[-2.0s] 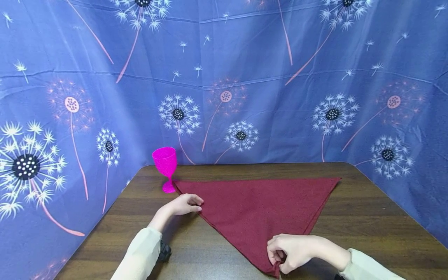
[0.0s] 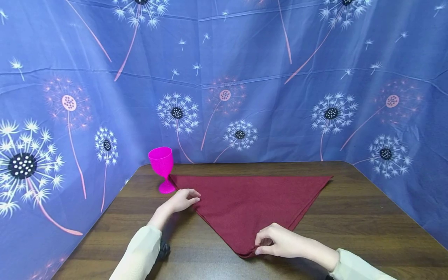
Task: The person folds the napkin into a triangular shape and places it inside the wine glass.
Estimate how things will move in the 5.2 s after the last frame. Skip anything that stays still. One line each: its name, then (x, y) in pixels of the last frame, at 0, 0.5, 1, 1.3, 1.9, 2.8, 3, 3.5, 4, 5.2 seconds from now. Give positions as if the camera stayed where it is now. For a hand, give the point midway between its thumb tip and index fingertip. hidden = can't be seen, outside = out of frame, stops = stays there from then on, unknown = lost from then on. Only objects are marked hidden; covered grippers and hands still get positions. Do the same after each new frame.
left hand: (203, 200) (222, 212) (239, 233) (243, 241) (243, 248) (242, 250) (242, 250) (243, 244) (242, 242) (244, 245)
right hand: (262, 255) (257, 251) (261, 248) (261, 247) (259, 242) (265, 249) (266, 250) (266, 246) (269, 244) (263, 243)

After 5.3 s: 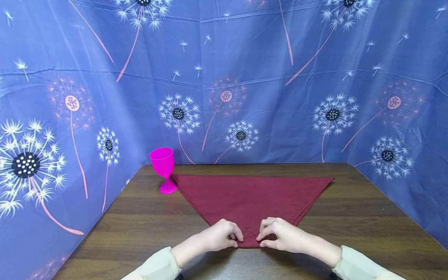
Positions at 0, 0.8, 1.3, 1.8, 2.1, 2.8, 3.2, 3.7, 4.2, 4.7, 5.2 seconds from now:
left hand: (244, 246) (243, 244) (245, 247) (244, 244) (245, 243) (245, 236) stops
right hand: (263, 247) (264, 248) (264, 244) (263, 246) (263, 246) (263, 239) (263, 236) stops

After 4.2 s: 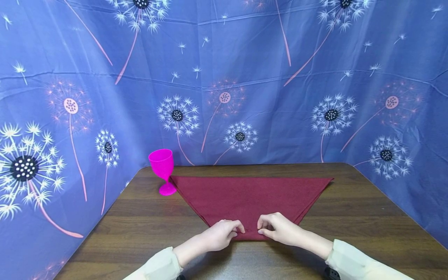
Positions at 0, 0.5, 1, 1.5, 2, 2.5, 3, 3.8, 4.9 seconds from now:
left hand: (244, 236) (243, 236) (243, 237) (246, 243) (243, 239) (243, 233) (241, 231) (241, 228) (241, 226)

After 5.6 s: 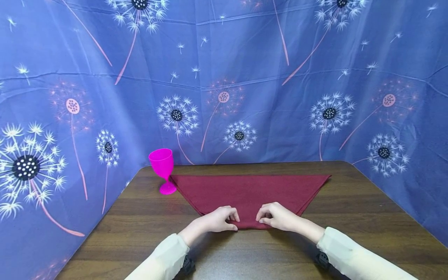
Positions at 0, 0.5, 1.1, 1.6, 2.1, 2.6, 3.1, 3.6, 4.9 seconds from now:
left hand: (241, 228) (241, 228) (240, 228) (239, 228) (239, 224) (239, 224) (239, 222) (238, 222) (237, 219)

